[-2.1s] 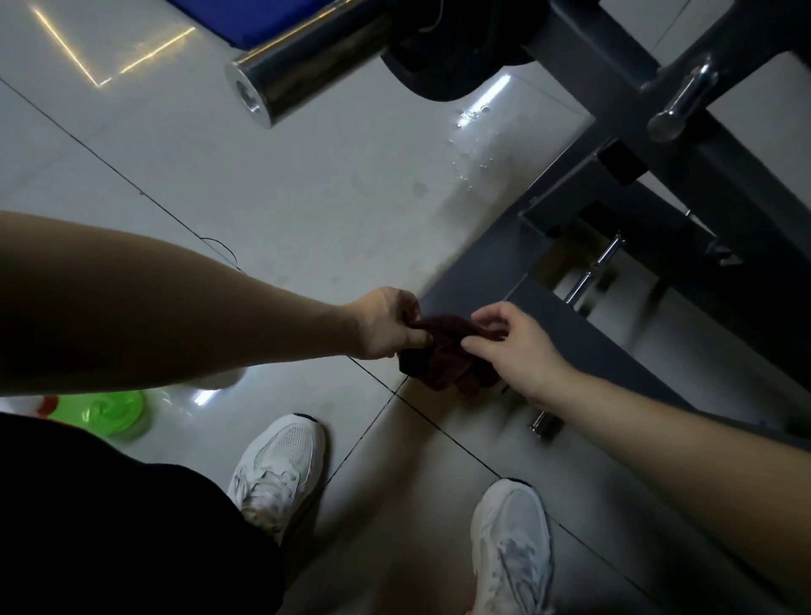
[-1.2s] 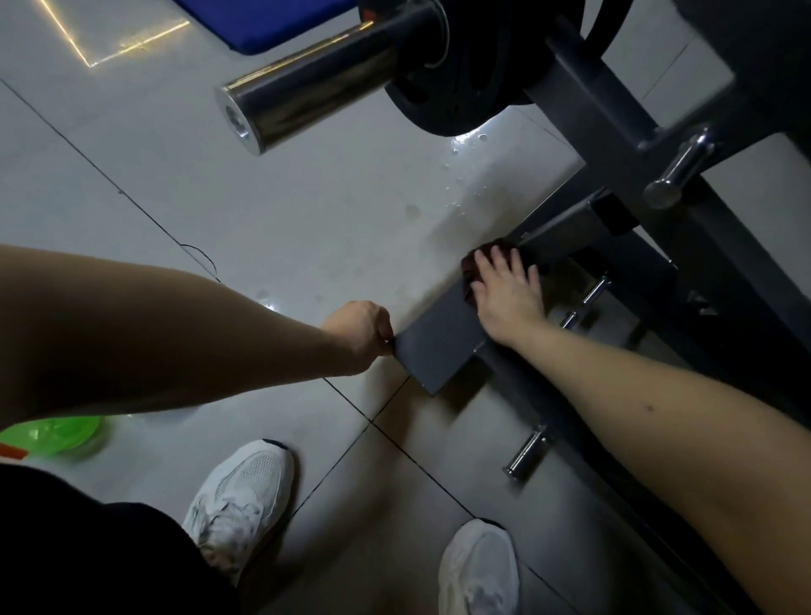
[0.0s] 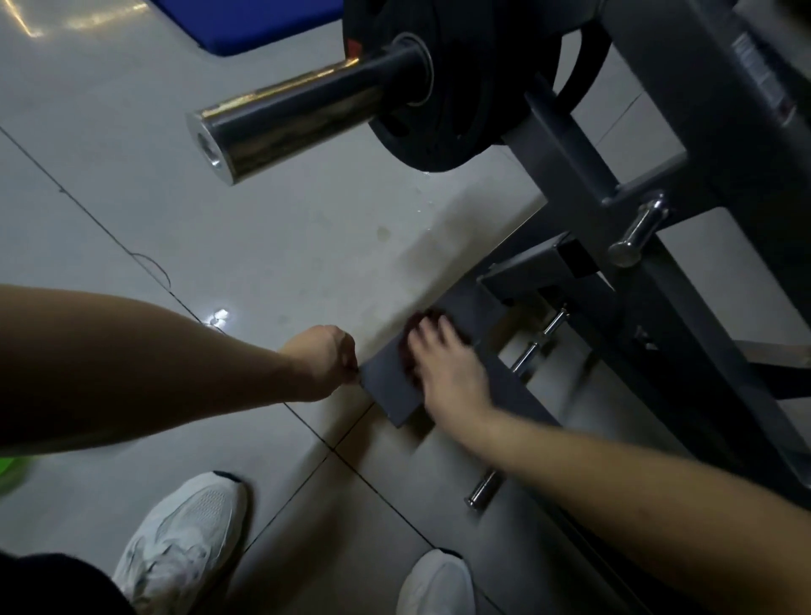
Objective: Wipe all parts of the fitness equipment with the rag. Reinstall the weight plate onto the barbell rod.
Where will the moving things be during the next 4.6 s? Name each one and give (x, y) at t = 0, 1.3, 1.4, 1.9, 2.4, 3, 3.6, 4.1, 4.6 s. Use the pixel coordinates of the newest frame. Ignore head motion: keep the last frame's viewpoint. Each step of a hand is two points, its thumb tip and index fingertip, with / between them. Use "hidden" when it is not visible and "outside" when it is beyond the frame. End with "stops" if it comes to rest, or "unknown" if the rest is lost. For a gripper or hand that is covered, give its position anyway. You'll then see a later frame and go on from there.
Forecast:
dark red rag: (423, 335) (399, 403) (402, 407) (343, 292) (453, 192) (441, 163) (431, 143) (350, 201) (257, 418)
black weight plate with red labels: (412, 70) (412, 70) (412, 70) (412, 70) (412, 70) (418, 89) (392, 89) (296, 120) (213, 309)
left hand: (356, 377)/(349, 371) (360, 373)/(361, 363) (359, 370)/(367, 350) (270, 267)/(286, 234) outside outside outside (199, 26)/outside (98, 275)/(108, 262)
right hand: (416, 379)/(414, 338) (408, 409)/(394, 384) (401, 400)/(389, 378) (360, 246)/(338, 208) (443, 107)/(460, 119) (454, 102)/(475, 115) (449, 84)/(452, 105) (349, 136)/(365, 158) (254, 360)/(274, 384)

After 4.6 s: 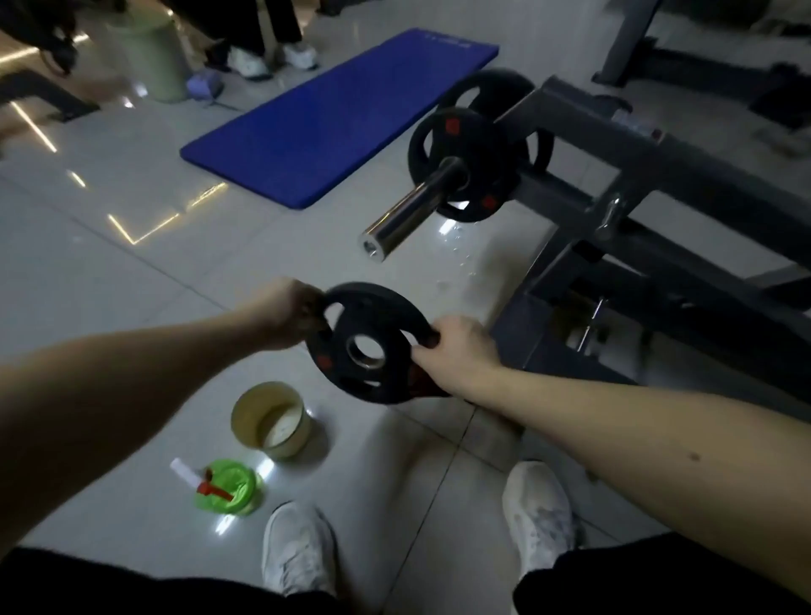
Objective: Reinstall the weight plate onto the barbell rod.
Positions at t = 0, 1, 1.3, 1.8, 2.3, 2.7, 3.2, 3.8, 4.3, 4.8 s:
dark red rag: (427, 378) (452, 340) (490, 223) (485, 228) (419, 307) (466, 481) (465, 471) (395, 252) (421, 239) (408, 242)
black weight plate with red labels: (369, 346) (403, 484) stops
black weight plate with red labels: (457, 166) (457, 166) (455, 167) (438, 182) (370, 250) (381, 450) (399, 469) stops
left hand: (324, 330)/(325, 323) (360, 273)/(350, 284) (412, 166)/(404, 134) (399, 164)/(402, 152) (323, 211)/(332, 204) (332, 425)/(330, 425) (357, 441)/(349, 440) (379, 239)/(370, 242) (380, 238)/(363, 235) (366, 227)/(365, 236)
right hand: (417, 346)/(431, 356) (442, 317)/(455, 319) (489, 188)/(499, 186) (474, 203)/(482, 204) (409, 277)/(418, 278) (425, 447)/(434, 446) (444, 440)/(457, 443) (398, 213)/(389, 204) (406, 182)/(400, 198) (429, 175)/(458, 186)

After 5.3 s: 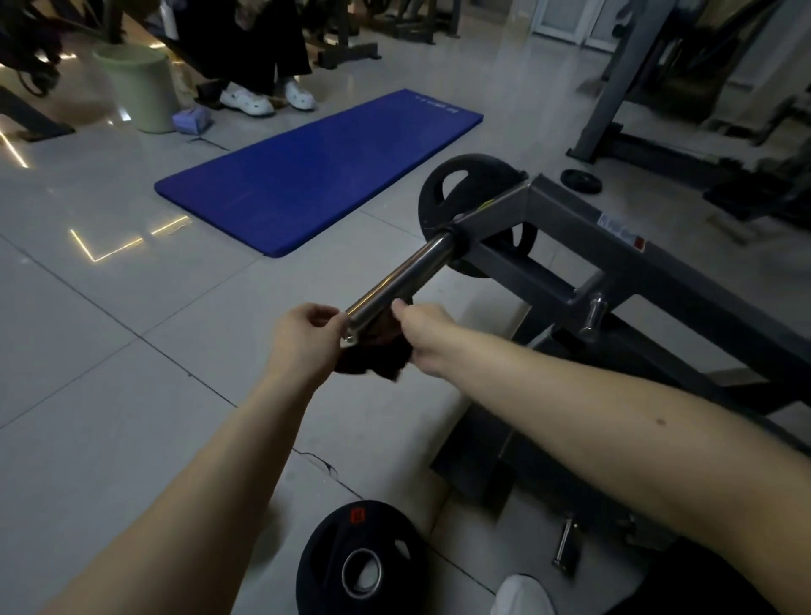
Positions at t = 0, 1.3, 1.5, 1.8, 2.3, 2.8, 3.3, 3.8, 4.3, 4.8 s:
dark red rag: (376, 355) (376, 275) (371, 331) (375, 501) (362, 560) (388, 590) (443, 524) (393, 561) (363, 499) (367, 593)
black weight plate with red labels: (362, 572) (362, 572) (362, 572) (362, 572) (360, 575) (363, 576) (403, 574) (364, 548) (356, 564) (342, 559)
left hand: (341, 311)/(343, 315) (357, 323)/(349, 307) (333, 366)/(333, 343) (289, 566)/(287, 565) (298, 556)/(303, 564) (328, 570)/(308, 576) (395, 540)/(386, 521) (336, 521)/(329, 521) (338, 554)/(324, 553) (340, 561)/(310, 557)
right hand: (392, 295)/(382, 311) (391, 266)/(390, 274) (389, 326)/(379, 315) (372, 478)/(366, 464) (408, 588)/(377, 568) (386, 608)/(387, 594) (441, 539)/(428, 520) (398, 582)/(399, 539) (371, 523)/(355, 500) (381, 575)/(368, 588)

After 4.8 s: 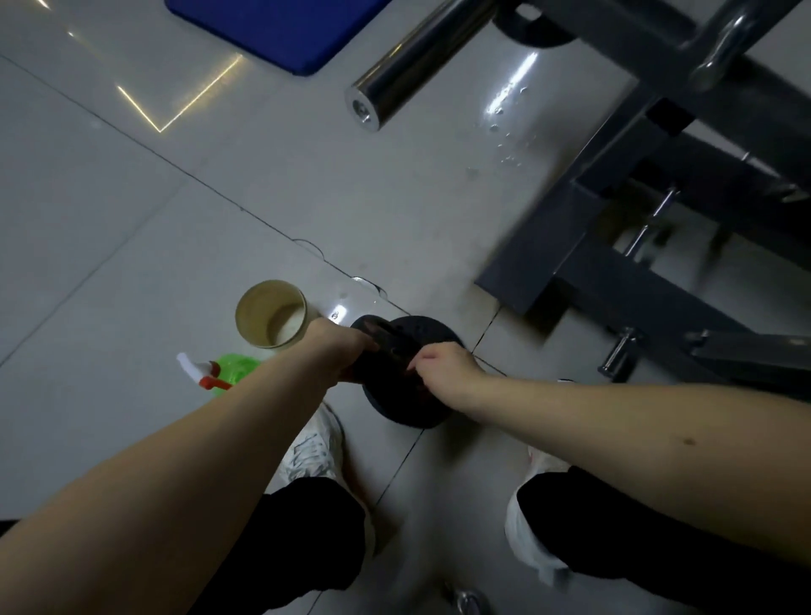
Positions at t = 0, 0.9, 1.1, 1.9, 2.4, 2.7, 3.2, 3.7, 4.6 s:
dark red rag: (408, 378) (472, 236) (459, 190) (523, 59) (545, 61) (493, 150) (406, 312) (412, 299) (464, 302)
black weight plate with red labels: (416, 396) (416, 396) (416, 396) (416, 396) (416, 396) (416, 396) (412, 370) (414, 369) (427, 361)
black weight plate with red labels: (384, 351) (354, 200) (362, 136) (454, 19) outside (510, 13) stops
left hand: (381, 351)/(356, 349) (276, 154)/(304, 120) (279, 76)/(303, 44) outside outside (333, 11)/(327, 11) (367, 374)/(356, 380) (368, 365)/(362, 375) (414, 321)/(407, 301)
right hand: (420, 365)/(409, 374) (422, 213)/(439, 196) (414, 153)/(447, 135) (497, 12)/outside outside (485, 66)/(501, 94) (402, 325)/(397, 314) (423, 330)/(417, 318) (460, 329)/(462, 290)

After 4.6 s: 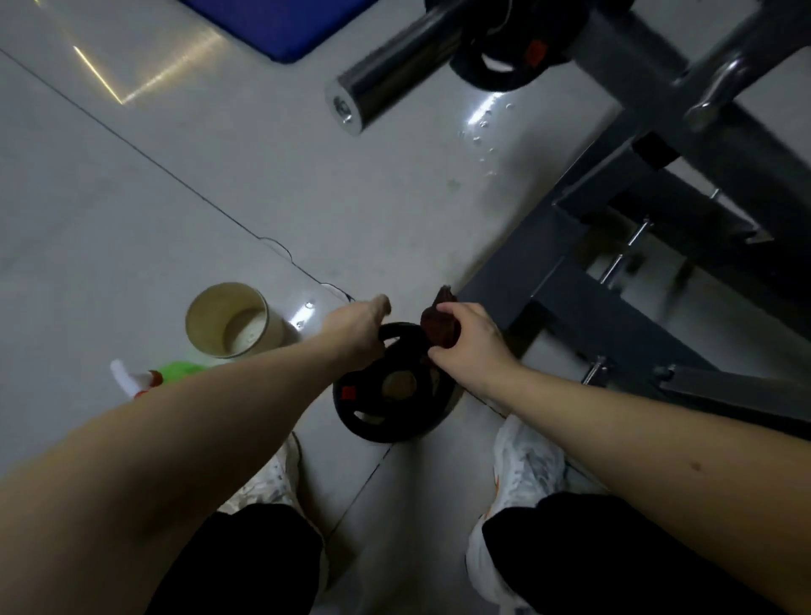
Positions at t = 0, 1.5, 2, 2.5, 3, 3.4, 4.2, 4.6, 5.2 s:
dark red rag: (440, 322) (386, 346) (389, 404) (478, 332) (491, 250) (465, 194) (536, 138) (529, 127) (545, 104)
black weight plate with red labels: (397, 383) (346, 336) (352, 341) (337, 318) (333, 174) (345, 117) (443, 40) (448, 38) (482, 7)
left hand: (385, 339)/(379, 316) (308, 316)/(319, 318) (326, 335)/(319, 336) (306, 308)/(318, 283) (243, 116)/(259, 96) (276, 58)/(287, 22) outside outside outside
right hand: (434, 352)/(438, 310) (364, 364)/(362, 342) (377, 375)/(385, 364) (424, 324)/(408, 262) (375, 172)/(417, 174) (364, 88)/(397, 94) (500, 13)/(553, 20) (505, 7)/(535, 41) outside/(575, 8)

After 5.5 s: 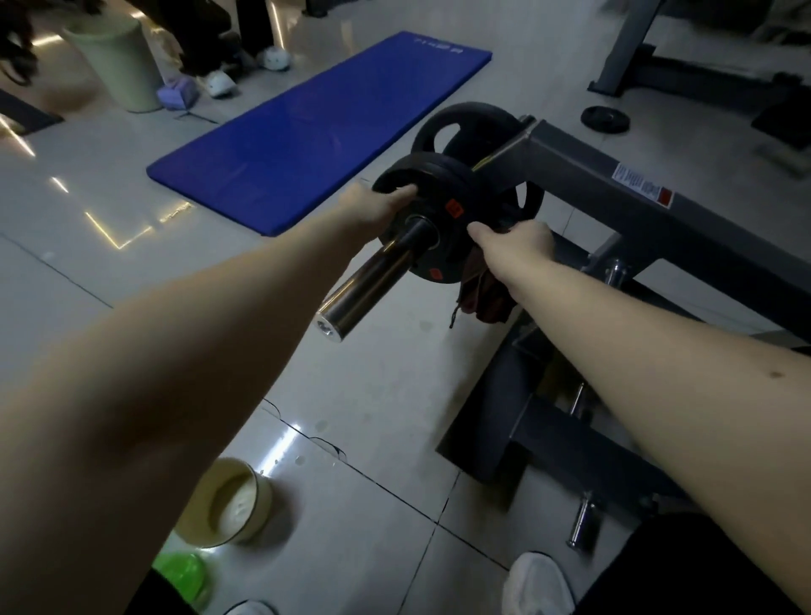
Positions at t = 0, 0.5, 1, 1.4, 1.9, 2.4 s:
dark red rag: (484, 289) (443, 295) (300, 407) (166, 511) (148, 509) (193, 502)
left hand: (419, 185)/(388, 202) (382, 276)/(371, 271) (266, 365)/(272, 376) (31, 506)/(75, 513) (43, 503)/(64, 519) (139, 500)/(156, 465)
right hand: (472, 222)/(494, 233) (453, 277)/(435, 261) (314, 387)/(300, 351) (227, 478)/(210, 464) (191, 435)/(148, 447) (201, 447)/(193, 437)

